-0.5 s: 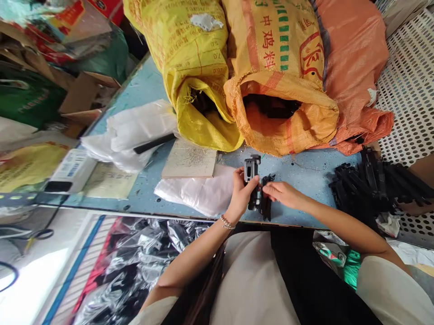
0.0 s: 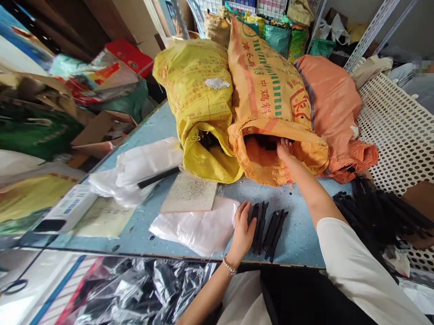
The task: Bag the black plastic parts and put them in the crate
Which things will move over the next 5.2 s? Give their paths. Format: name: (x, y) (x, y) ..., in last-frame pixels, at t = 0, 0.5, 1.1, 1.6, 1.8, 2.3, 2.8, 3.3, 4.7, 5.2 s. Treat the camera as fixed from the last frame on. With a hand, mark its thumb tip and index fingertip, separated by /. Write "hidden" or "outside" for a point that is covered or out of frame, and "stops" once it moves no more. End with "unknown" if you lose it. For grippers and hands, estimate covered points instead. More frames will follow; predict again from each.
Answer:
black plastic part: hidden hidden (258, 189) (264, 226) (257, 222) (261, 235) (251, 227) (250, 226) hidden hidden
black plastic part: hidden hidden (273, 185) (280, 201) (280, 201) (280, 201) (280, 201) (280, 201) (264, 234) (258, 231)
left hand: (252, 218)/(251, 204) (255, 214)/(256, 202) (263, 194)/(262, 187) (271, 219)/(270, 227) (263, 210)/(264, 212) (268, 212)/(275, 222) (257, 217)/(261, 213) (255, 221)/(259, 214) (268, 223)/(267, 222) unknown
right hand: (281, 147)/(277, 142) (276, 152)/(271, 143) (262, 206)/(260, 193) (272, 210)/(274, 209) (268, 224)/(270, 226) (260, 268)/(268, 254) (259, 262)/(266, 258) (258, 266)/(268, 261) (274, 211)/(276, 221) (263, 245)/(266, 237)

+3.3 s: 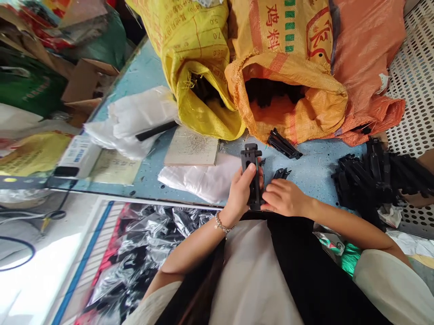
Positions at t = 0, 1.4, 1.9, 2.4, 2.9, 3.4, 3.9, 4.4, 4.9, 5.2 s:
black plastic part: (284, 144) (266, 180) (260, 182) (256, 183) (255, 184) hidden hidden hidden hidden hidden
black plastic parts set: hidden hidden hidden hidden hidden (264, 170) (264, 184) (263, 187) (262, 186) (254, 180)
left hand: (256, 167)/(261, 165) (270, 172)/(270, 174) unknown
right hand: (259, 208)/(268, 207) (277, 162)/(278, 174) (265, 196)/(268, 191) (270, 152)/(271, 152) (265, 104)/(266, 106) (271, 189)/(272, 197) (272, 168)/(281, 177) (273, 169)/(282, 182) (273, 167)/(274, 181) (257, 210)/(265, 204)

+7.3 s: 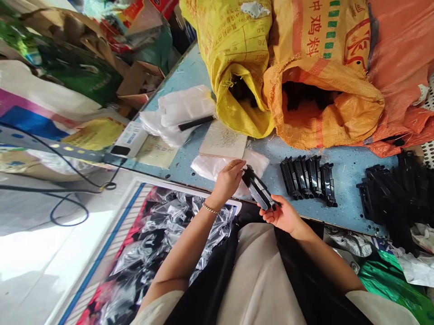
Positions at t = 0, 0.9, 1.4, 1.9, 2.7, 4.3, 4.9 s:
black plastic parts set: (258, 189) (165, 251) hidden hidden hidden hidden hidden
pair of black plastic parts: (292, 178) (290, 178) (279, 186) (280, 187) (263, 191) hidden hidden
pair of black plastic parts: (304, 177) (304, 177) (304, 177) (304, 177) (304, 177) (279, 184) (279, 184)
clear plastic bag: (244, 175) (168, 250) hidden hidden hidden hidden hidden
left hand: (239, 171)/(246, 164) (186, 250)/(189, 244) (226, 192)/(226, 190) (249, 170)/(245, 172) (242, 178)/(254, 167) (206, 207)/(205, 209) (245, 170)/(245, 170)
right hand: (271, 197)/(263, 206) (289, 176)/(277, 173) (295, 179)/(290, 178) (288, 203)/(285, 207) (279, 204)/(271, 205) (291, 184)/(290, 184) (288, 197)/(286, 203)

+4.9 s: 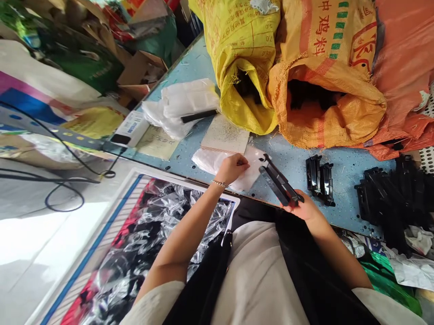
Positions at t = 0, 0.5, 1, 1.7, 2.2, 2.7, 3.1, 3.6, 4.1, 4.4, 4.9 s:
pair of black plastic parts: (279, 181) (275, 180) (262, 180) (262, 175) hidden hidden hidden hidden hidden hidden hidden
pair of black plastic parts: (313, 175) (313, 175) (313, 175) (313, 175) (315, 180) (291, 181) (292, 186) (266, 184) (268, 181) (264, 183) hidden
clear plastic bag: (250, 169) (251, 168) (250, 168) (262, 172) hidden hidden hidden hidden hidden hidden hidden
left hand: (246, 166)/(246, 166) (238, 165)/(248, 164) (244, 175)/(256, 161) (264, 204)/(276, 194) unknown
right hand: (288, 194)/(285, 199) (277, 194)/(278, 195) (270, 188)/(268, 191) (271, 192)/(269, 197) (311, 169)/(298, 162) (303, 175)/(300, 173) (301, 195)/(297, 193) (277, 198)/(277, 199) (276, 197)/(272, 195) (266, 190)/(267, 192) (320, 176)/(311, 168)

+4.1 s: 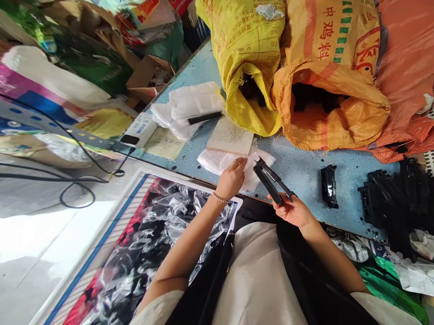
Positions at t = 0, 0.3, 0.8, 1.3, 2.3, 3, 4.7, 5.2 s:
pair of black plastic parts: (330, 186) (330, 186) (330, 186) (331, 190) (297, 176) (270, 183) hidden hidden
left hand: (241, 172)/(248, 160) (253, 188)/(270, 171) unknown
right hand: (279, 198)/(275, 196) (270, 191)/(270, 193) (323, 177)/(314, 170) (332, 176)/(319, 172) (294, 193)/(292, 193) (271, 191)/(271, 193) (334, 96)/(335, 93) unknown

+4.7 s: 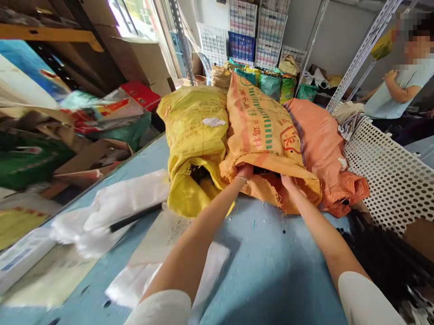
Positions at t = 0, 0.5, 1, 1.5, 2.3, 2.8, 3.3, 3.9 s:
bunch of black plastic parts: hidden hidden (263, 191) (272, 215) (270, 220) stops
black plastic part: hidden hidden hidden hidden (266, 313) (243, 303) (241, 301) (245, 300)

